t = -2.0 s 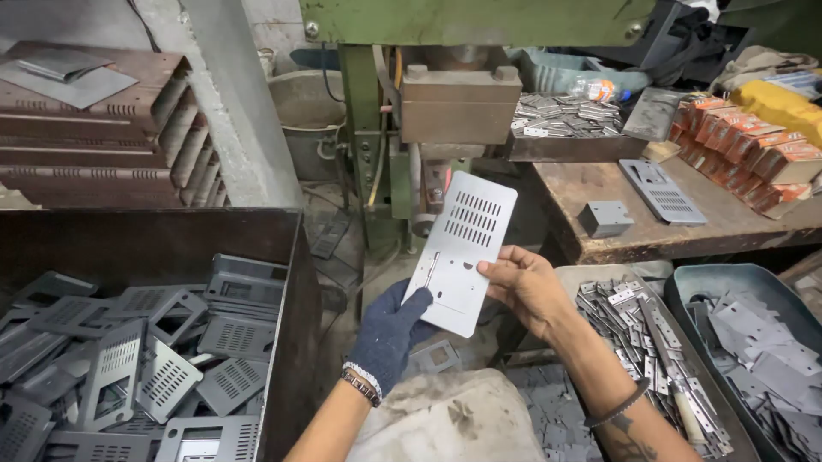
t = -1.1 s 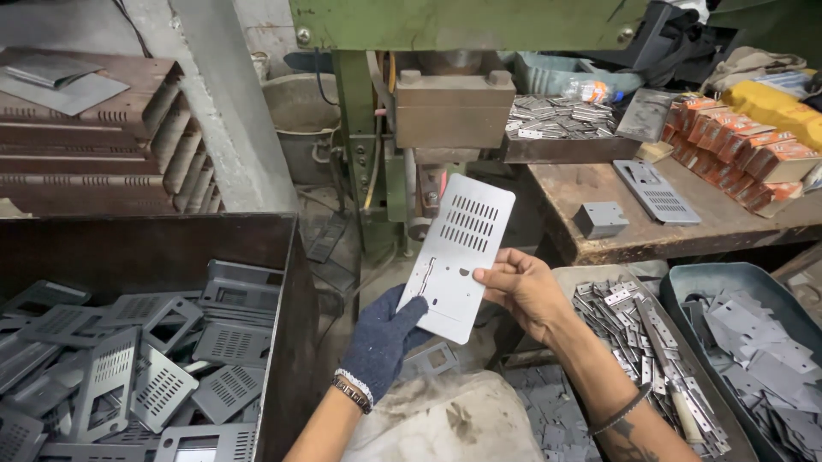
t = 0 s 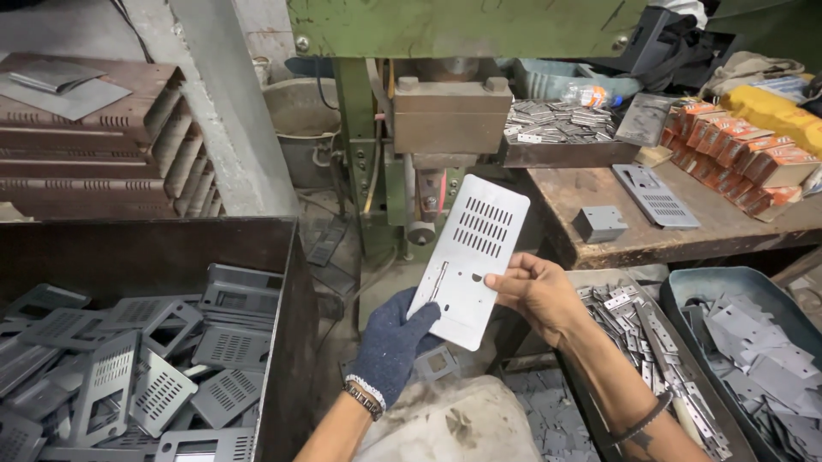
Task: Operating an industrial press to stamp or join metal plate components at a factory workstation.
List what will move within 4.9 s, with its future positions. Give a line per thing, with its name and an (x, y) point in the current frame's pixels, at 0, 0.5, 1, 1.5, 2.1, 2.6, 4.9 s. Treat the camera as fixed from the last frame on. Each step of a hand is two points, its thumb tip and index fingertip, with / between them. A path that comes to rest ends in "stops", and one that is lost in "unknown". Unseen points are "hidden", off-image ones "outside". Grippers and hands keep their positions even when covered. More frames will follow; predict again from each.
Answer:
vented metal panel with cover flap: (469, 262) (479, 246) (458, 211) (451, 214) (451, 203) (452, 206) hidden
vented metal panel with square window: (159, 391) (159, 391) (159, 391) (159, 391) (159, 391) (159, 391) (156, 370)
left hand: (434, 307)/(439, 296) (444, 288)/(452, 278) (436, 231)/(444, 228) (429, 223)/(433, 218) (432, 227)/(420, 202) (429, 230)/(422, 206) (224, 371)/(222, 362)
right hand: (491, 279)/(492, 269) (504, 261)/(506, 253) (487, 198)/(494, 198) (473, 188)/(471, 179) (471, 178)/(478, 171) (481, 177)/(484, 176) unknown

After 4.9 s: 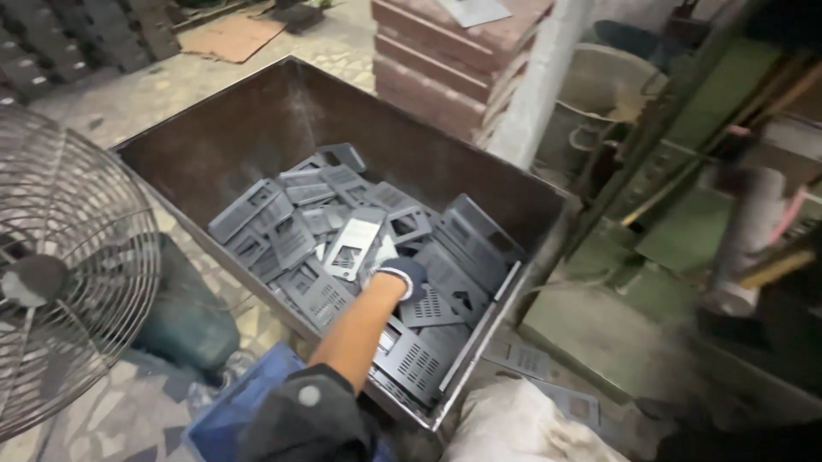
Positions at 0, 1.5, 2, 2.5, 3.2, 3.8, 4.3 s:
vented metal panel with square window: (383, 257) (383, 199) (437, 200) (591, 266) outside outside outside
small metal hinge: hidden hidden hidden hidden (752, 411) (794, 400) outside
left hand: (420, 290)/(419, 281) (379, 185)/(395, 179) (439, 197)/(448, 183) (556, 279)/(571, 259) (733, 407)/(738, 376) (744, 377)/(747, 355) (746, 360)/(749, 341)

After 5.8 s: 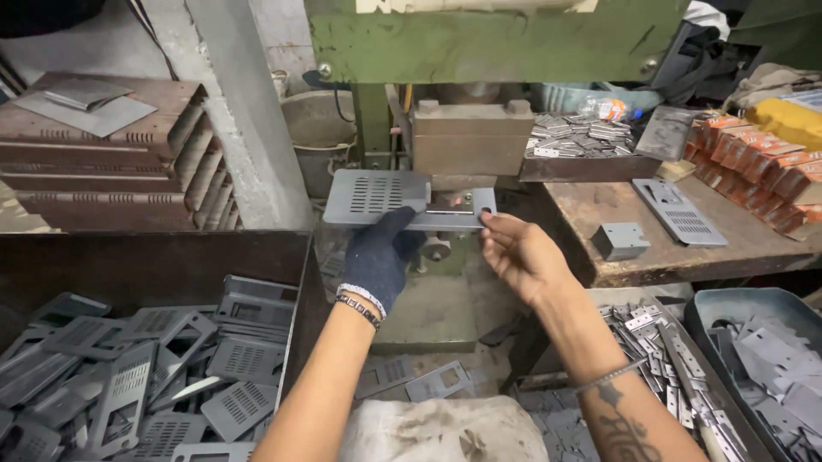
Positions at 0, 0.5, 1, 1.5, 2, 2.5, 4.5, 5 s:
vented metal panel with square window: (411, 201) (415, 201) (415, 200) (423, 200) (426, 198) (398, 197) hidden (503, 273)
small metal hinge: (450, 209) (453, 210) (457, 209) (462, 207) (466, 206) (431, 204) hidden (478, 289)
small square metal cover plate: hidden hidden hidden hidden hidden hidden (617, 209) (506, 300)
left hand: (411, 238)/(412, 213) (413, 239)/(416, 214) (369, 213)/(376, 207) (383, 211)/(384, 206) (375, 207)/(383, 206) (344, 208)/(354, 205) unknown
right hand: (491, 218)/(490, 220) (491, 215)/(488, 215) (498, 216)/(495, 217) (510, 216)/(508, 216) (517, 215)/(517, 216) (483, 213)/(480, 213) (610, 233)/(654, 207) (515, 335)/(533, 272)

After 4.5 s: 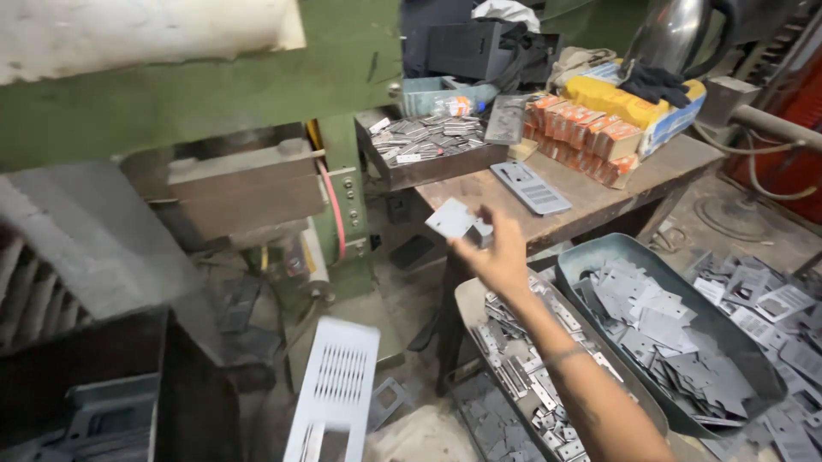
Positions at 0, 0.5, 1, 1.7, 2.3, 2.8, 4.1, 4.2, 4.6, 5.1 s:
vented metal panel with square window: hidden (350, 317) (354, 345) (343, 350) (338, 353) (343, 355) (302, 272) (303, 271) (300, 278) (296, 269)
small metal hinge: hidden (331, 339) (326, 371) (311, 375) (306, 379) (310, 379) (271, 283) stops
small square metal cover plate: (451, 219) (357, 345) (355, 374) (340, 382) (335, 385) (339, 386) (305, 285) stops
right hand: (451, 243)/(480, 210) (373, 377)/(376, 309) (380, 350)/(375, 340) (369, 364)/(365, 354) (364, 366)/(360, 357) (370, 365)/(367, 355) (335, 255)/(336, 251) (336, 254)/(336, 251) (335, 255)/(338, 246) (336, 246)/(337, 244)

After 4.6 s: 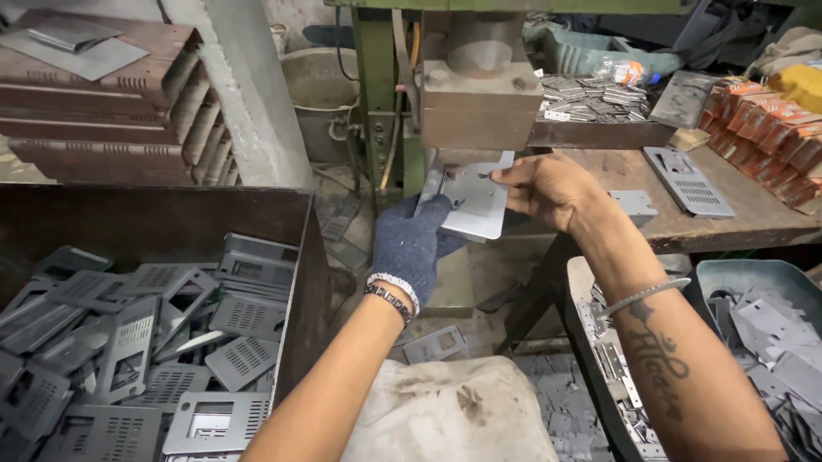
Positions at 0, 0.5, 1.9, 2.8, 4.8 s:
vented metal panel with square window: (470, 184) (470, 174) (474, 161) (470, 176) hidden
vented metal panel with square window: (238, 362) (238, 362) (238, 362) (238, 362) (260, 347)
small metal hinge: (441, 181) (446, 178) (450, 164) hidden hidden
small square metal cover plate: (470, 190) (474, 185) (479, 169) (478, 178) hidden
left hand: (443, 201)/(454, 197) (448, 212)/(445, 184) (456, 202)/(447, 167) (454, 204)/(437, 169) (256, 333)/(250, 334)
right hand: (500, 174)/(506, 167) (503, 166)/(503, 166) (507, 148)/(509, 149) (517, 152)/(509, 146) unknown

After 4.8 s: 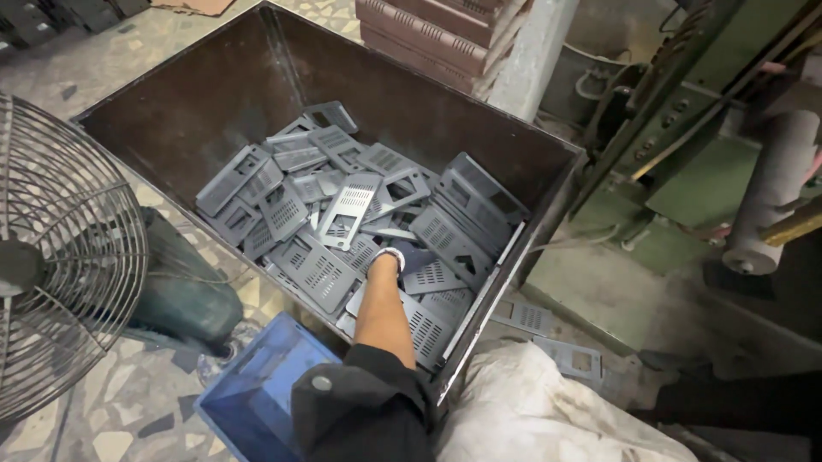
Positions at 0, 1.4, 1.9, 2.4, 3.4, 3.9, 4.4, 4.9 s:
vented metal panel with square window: (430, 272) (351, 137) (521, 152) (738, 320) outside outside outside outside
left hand: (436, 259)/(426, 255) (334, 128)/(343, 111) (474, 158)/(506, 128) (663, 351)/(673, 345) (770, 412)/(769, 395) (781, 376)/(780, 342) (792, 354)/(802, 339) (813, 355)/(814, 327)

